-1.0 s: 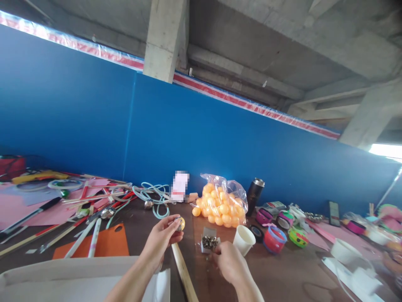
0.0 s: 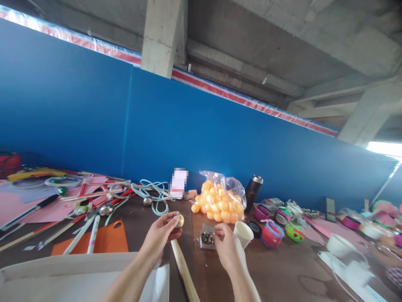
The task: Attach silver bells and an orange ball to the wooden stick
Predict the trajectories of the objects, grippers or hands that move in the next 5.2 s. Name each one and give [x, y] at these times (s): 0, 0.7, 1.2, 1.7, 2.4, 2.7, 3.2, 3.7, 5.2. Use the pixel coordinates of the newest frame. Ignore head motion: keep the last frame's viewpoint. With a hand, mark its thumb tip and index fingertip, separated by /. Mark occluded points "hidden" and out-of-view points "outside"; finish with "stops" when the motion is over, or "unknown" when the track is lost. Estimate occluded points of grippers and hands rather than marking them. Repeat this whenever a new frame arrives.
orange ball with silver studs: [180, 221] [180, 221] [180, 220] [181, 221] [185, 226] [185, 226] [186, 226] [186, 227] [189, 228]
silver thumbtack: [206, 265] [201, 251] [197, 241] [189, 233] [191, 234] [193, 229] [194, 230] [197, 229] [191, 230]
left hand: [180, 216]/[179, 213] [180, 217]/[179, 214] [179, 216]/[179, 213] [180, 218]/[181, 213] [184, 222]/[185, 218] [184, 221]/[186, 216] [184, 222]/[186, 217] [184, 221]/[186, 217] [190, 224]/[190, 220]
right hand: [217, 234]/[215, 229] [213, 262]/[209, 261] [201, 245]/[200, 247] [190, 234]/[189, 237] [196, 230]/[192, 234] [197, 228]/[191, 230] [199, 229]/[194, 228] [201, 228]/[201, 226] [193, 229]/[191, 235]

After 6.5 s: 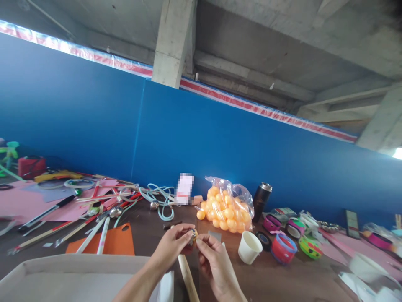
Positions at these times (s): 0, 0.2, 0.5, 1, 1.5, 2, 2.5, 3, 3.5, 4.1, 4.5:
orange ball with silver studs: [194, 236] [194, 236] [194, 237] [194, 236] [194, 236] [194, 236] [195, 237] [195, 239] [194, 241] [194, 239] [186, 228]
left hand: [195, 230]/[196, 228] [195, 230]/[196, 228] [195, 231]/[196, 229] [195, 230]/[195, 228] [195, 231]/[195, 228] [194, 231]/[195, 229] [196, 232]/[197, 230] [197, 234]/[198, 231] [196, 236]/[198, 233] [195, 233]/[196, 230] [184, 221]/[186, 219]
right hand: [198, 238]/[197, 242] [198, 239]/[198, 245] [199, 238]/[200, 244] [198, 239]/[199, 246] [198, 237]/[198, 245] [200, 238]/[199, 246] [200, 239]/[200, 246] [199, 242]/[200, 247] [196, 242]/[198, 248] [197, 239]/[197, 244] [194, 278]/[195, 272]

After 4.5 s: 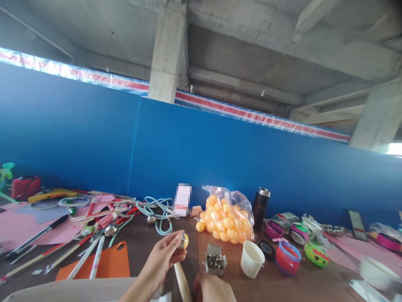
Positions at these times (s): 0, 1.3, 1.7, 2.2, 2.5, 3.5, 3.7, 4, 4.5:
orange ball with silver studs: [183, 242] [153, 223] stops
wooden-handled hammer: [182, 281] [178, 249] [181, 246] [180, 250] stops
left hand: [181, 235]/[184, 232] [152, 226]/[153, 222] [153, 226]/[153, 220] [154, 226]/[154, 220] [154, 226]/[155, 220] [152, 226]/[153, 221] stops
right hand: [195, 298]/[195, 292] [189, 286]/[183, 268] [192, 286]/[185, 268] [192, 286]/[185, 270] [192, 287]/[185, 271] [192, 286]/[186, 268] [191, 290]/[184, 273] [192, 288]/[184, 271] [192, 286]/[185, 270]

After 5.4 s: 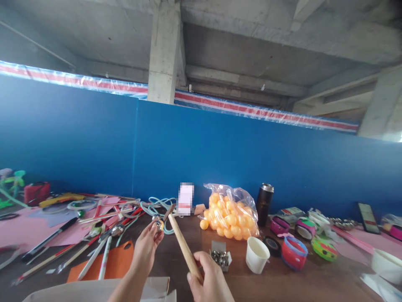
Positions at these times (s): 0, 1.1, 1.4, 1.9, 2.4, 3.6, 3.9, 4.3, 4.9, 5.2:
orange ball with silver studs: [158, 223] [157, 223] [157, 222] [157, 223] [156, 224] [157, 225] [157, 225] [154, 231] stops
left hand: [157, 226]/[158, 220] [157, 224]/[157, 221] [157, 223]/[157, 220] [157, 223]/[156, 221] [155, 223]/[156, 222] [156, 221]/[158, 221] [154, 220]/[158, 219] [149, 221]/[158, 222] stops

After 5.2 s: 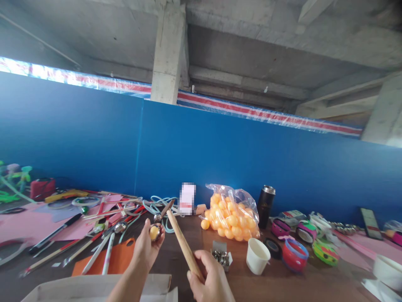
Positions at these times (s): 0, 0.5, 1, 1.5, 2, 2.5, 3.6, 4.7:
orange ball with silver studs: [155, 232] [155, 234] [154, 238] [156, 235] [154, 236] [151, 239] [152, 238] [161, 239]
wooden-handled hammer: [183, 242] [182, 243] [182, 243] [182, 243] [177, 249] [173, 253] [177, 252] [198, 284]
left hand: [151, 220]/[157, 224] [150, 220]/[159, 225] [150, 218]/[156, 231] [152, 219]/[161, 225] [149, 219]/[157, 227] [143, 221]/[152, 230] [144, 220]/[154, 228] [162, 221]/[168, 228]
right hand: [194, 272]/[192, 260] [194, 274]/[191, 261] [195, 275]/[190, 262] [194, 275]/[191, 262] [193, 282]/[188, 268] [193, 287]/[185, 274] [194, 285]/[187, 274] [232, 242]/[227, 246]

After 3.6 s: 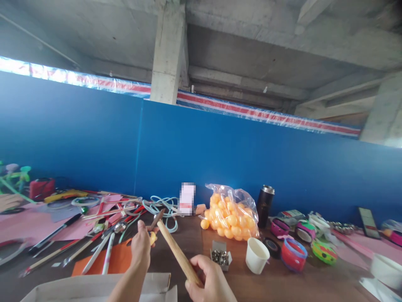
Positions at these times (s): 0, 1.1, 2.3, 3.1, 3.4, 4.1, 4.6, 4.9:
orange ball with silver studs: [151, 238] [161, 239] [171, 243] [193, 245] [196, 249] [198, 251] stops
wooden-handled hammer: [177, 251] [197, 284] stops
silver thumbtack: hidden hidden [217, 245] [206, 248] [202, 248] stops
left hand: [143, 220]/[154, 228] [162, 221]/[167, 228] [174, 225]/[178, 233] [196, 252]/[199, 238] [199, 261]/[202, 238] [200, 257]/[204, 241] stops
right hand: [194, 285]/[187, 274] [231, 241]/[227, 246] [221, 247]/[217, 248] [210, 244]/[209, 247] [207, 246]/[205, 247] [206, 248]/[205, 252] stops

